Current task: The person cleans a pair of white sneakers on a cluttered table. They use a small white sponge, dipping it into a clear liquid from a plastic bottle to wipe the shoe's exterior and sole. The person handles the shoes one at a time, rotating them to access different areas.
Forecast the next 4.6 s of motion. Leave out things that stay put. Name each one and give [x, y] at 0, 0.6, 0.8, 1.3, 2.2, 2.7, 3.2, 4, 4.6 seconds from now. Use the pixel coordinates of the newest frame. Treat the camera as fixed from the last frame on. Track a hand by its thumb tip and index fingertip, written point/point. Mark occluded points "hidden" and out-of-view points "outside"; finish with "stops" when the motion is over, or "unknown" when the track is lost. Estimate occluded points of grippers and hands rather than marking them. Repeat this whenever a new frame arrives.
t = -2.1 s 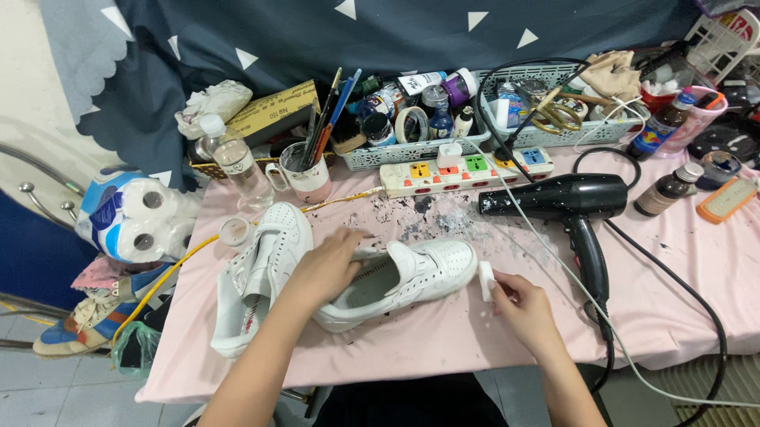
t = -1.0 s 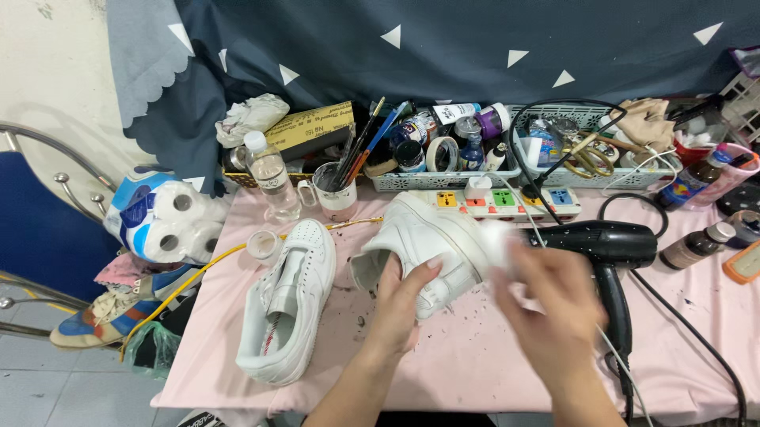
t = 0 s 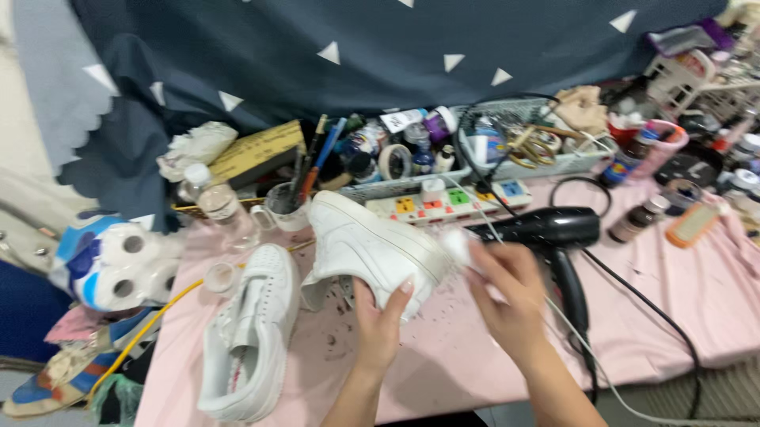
white sneaker: [374, 251] [387, 263] [383, 262] [391, 273] [405, 287] [403, 294] [355, 293] [341, 337] [383, 303]
small white sponge: [456, 247] [447, 254] [460, 282] [462, 290] [437, 294] [422, 284] [478, 244] [340, 219] [342, 220]
left hand: [406, 285]/[378, 248] [412, 288]/[387, 252] [407, 289]/[383, 252] [406, 296]/[383, 259] [354, 304]/[379, 280] [344, 308]/[371, 281] [290, 316]/[319, 282] outside/[349, 394] [363, 412]/[361, 380]
right hand: [470, 276]/[472, 251] [467, 288]/[467, 268] [468, 294]/[466, 277] [468, 302]/[470, 287] [451, 295]/[452, 295] [447, 295]/[439, 290] [489, 264]/[487, 247] [349, 232]/[345, 217] [428, 229]/[398, 223]

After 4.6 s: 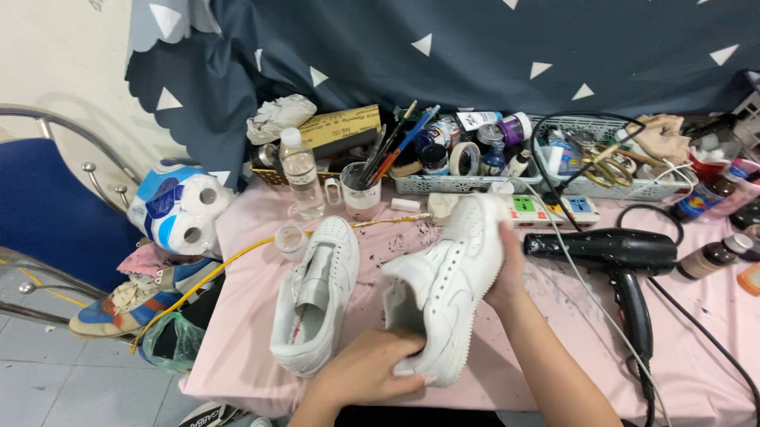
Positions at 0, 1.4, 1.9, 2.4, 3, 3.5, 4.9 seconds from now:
white sneaker: [449, 288] [474, 291] [483, 290] stops
small white bottle with black cap: [518, 164] [518, 164] [518, 164] [525, 156] [562, 124] [533, 137] [532, 159]
left hand: [425, 385]/[423, 355] [444, 264]/[445, 232] [506, 177]/[495, 180] [505, 176]/[499, 183] [532, 167]/[520, 177] [478, 157]/[484, 158] [518, 263]/[525, 250]
right hand: [509, 225]/[473, 214] [525, 326]/[539, 261] [534, 315]/[528, 262] [518, 162]/[530, 155] [566, 124]/[570, 118] [532, 141]/[533, 131] [571, 276]/[575, 276]

